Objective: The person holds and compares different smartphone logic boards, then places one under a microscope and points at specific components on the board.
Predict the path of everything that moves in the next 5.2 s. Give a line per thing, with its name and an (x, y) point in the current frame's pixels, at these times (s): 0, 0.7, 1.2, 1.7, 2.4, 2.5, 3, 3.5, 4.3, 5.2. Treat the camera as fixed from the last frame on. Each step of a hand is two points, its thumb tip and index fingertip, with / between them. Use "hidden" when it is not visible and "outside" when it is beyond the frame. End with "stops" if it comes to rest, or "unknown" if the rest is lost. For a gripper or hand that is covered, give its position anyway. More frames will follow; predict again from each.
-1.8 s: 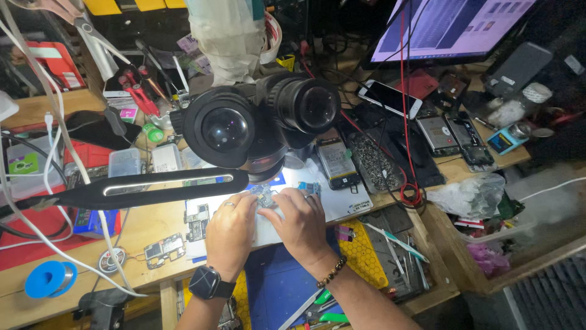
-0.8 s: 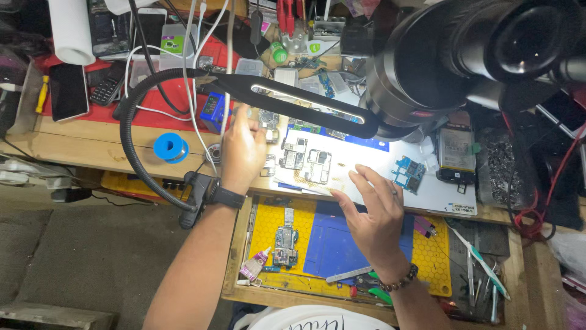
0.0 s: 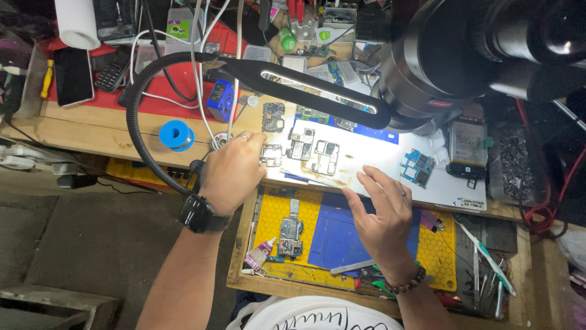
silver shielded phone logic board: (271, 156) (331, 171) (387, 152) (386, 151) (390, 148) stops
left hand: (258, 163)/(262, 142) (320, 178)/(324, 152) (374, 166)/(374, 144) (367, 152)/(369, 149) (371, 148)/(378, 141) (370, 148)/(378, 141) (372, 146)/(377, 140) (375, 145)/(375, 141) (375, 145)/(381, 137) (377, 144)/(380, 135)
right hand: (346, 193)/(359, 176) (349, 191)/(363, 166) (380, 169)/(400, 155) (380, 168)/(397, 151) (386, 163)/(401, 149) (387, 163)/(402, 149) (387, 165)/(401, 152) (390, 159)/(402, 147) (388, 162)/(399, 151) (386, 163)/(395, 154)

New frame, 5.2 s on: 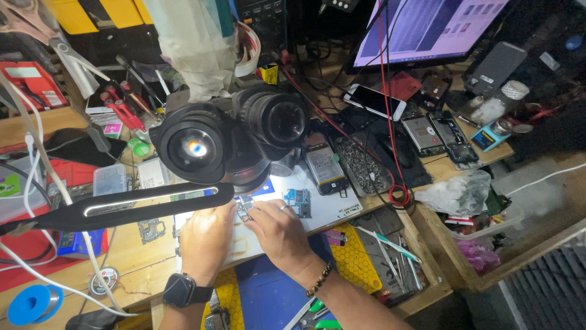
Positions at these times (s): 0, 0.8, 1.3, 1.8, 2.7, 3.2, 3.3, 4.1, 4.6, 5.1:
silver shielded phone logic board: (244, 209) (245, 206) (245, 206) (238, 212) (147, 269) (137, 264) stops
left hand: (234, 210)/(232, 202) (235, 213)/(233, 205) (235, 212)/(233, 206) (223, 219)/(216, 206) (132, 279)/(127, 260) (134, 290)/(129, 283) (158, 325)/(154, 318) outside outside outside/(180, 323)
right hand: (247, 224)/(250, 212) (250, 223)/(250, 211) (250, 223)/(251, 211) (239, 233)/(239, 220) (239, 270)/(235, 256) outside outside outside outside/(193, 328) outside/(200, 315)

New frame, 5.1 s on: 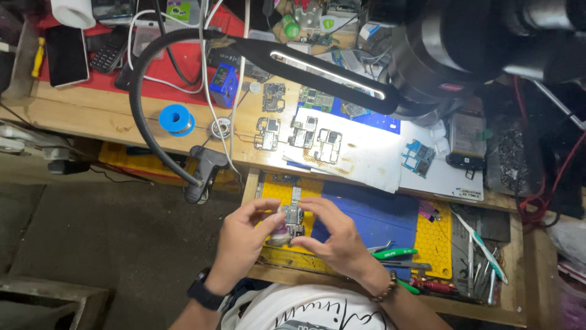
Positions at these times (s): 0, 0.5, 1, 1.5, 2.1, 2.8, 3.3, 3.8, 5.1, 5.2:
small pink glue tube: (278, 228) (382, 229) (421, 231) (441, 235) stops
left hand: (279, 217)/(279, 203) (305, 243)/(293, 211) (280, 235)/(268, 213) (303, 210)/(301, 198) (358, 123)/(350, 101) (353, 117)/(355, 106) (353, 120)/(357, 108) (357, 117)/(366, 95) (330, 196)/(334, 179) (321, 227)/(319, 221)
right hand: (294, 243)/(302, 207) (378, 235)/(374, 225) (420, 238)/(420, 231) (406, 245)/(408, 235) (392, 247)/(394, 236) (390, 247)/(392, 238) (391, 249)/(393, 239) (392, 248)/(394, 239) (394, 249)/(400, 246) (394, 246)/(404, 252)

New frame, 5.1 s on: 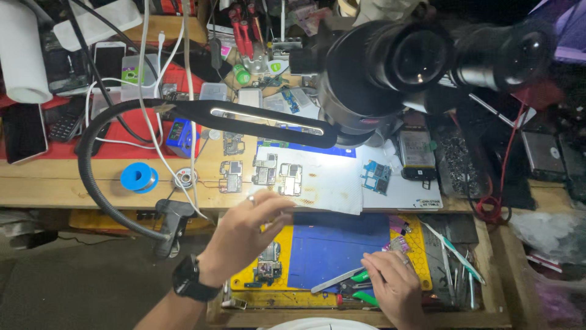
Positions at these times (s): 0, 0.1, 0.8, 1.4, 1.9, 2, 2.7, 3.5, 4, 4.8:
blue phone logic board: (376, 177) (376, 177) (376, 177) (376, 177) (376, 175) (376, 175) (376, 180) (378, 189) (394, 183) (350, 162)
left hand: (288, 223)/(289, 206) (287, 254)/(285, 248) outside/(359, 291) (322, 305)/(324, 250) (238, 263)/(236, 264) stops
right hand: (365, 263)/(370, 259) (367, 260)/(377, 264) (302, 279)/(301, 255) (335, 302)/(328, 249) (373, 197)/(377, 181) (375, 197)/(375, 182) (391, 197)/(396, 189) (374, 213)/(377, 195) (405, 193)/(405, 187) (366, 199)/(370, 191)

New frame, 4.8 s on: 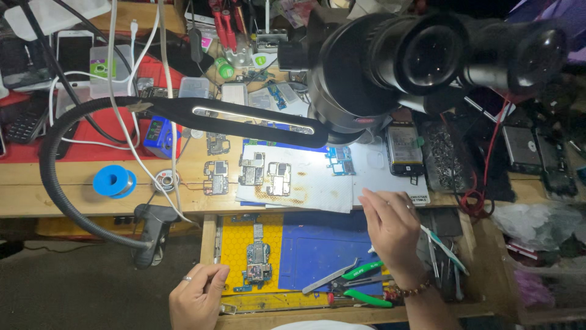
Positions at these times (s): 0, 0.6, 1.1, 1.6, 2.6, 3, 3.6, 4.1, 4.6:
right hand: (360, 199)/(365, 190) (372, 208)/(377, 196) stops

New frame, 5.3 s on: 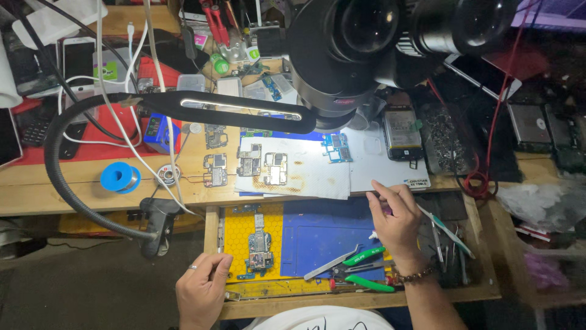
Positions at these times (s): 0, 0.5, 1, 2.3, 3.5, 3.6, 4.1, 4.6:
blue phone logic board: (337, 148) (337, 148) (337, 148) (334, 145) (348, 156) (355, 159) outside (560, 215)
left hand: (229, 258)/(225, 256) (229, 259)/(225, 257) (229, 260)/(227, 258) (226, 257)/(223, 256) (226, 256)/(223, 256) (226, 255)/(224, 254) (244, 244)/(238, 238) (475, 264)/(480, 241)
right hand: (369, 195)/(373, 182) (368, 195)/(373, 182) (368, 195)/(372, 183) (325, 177)/(328, 168) (346, 173)/(364, 156) (353, 179)/(374, 163) outside (550, 230)/(562, 201)

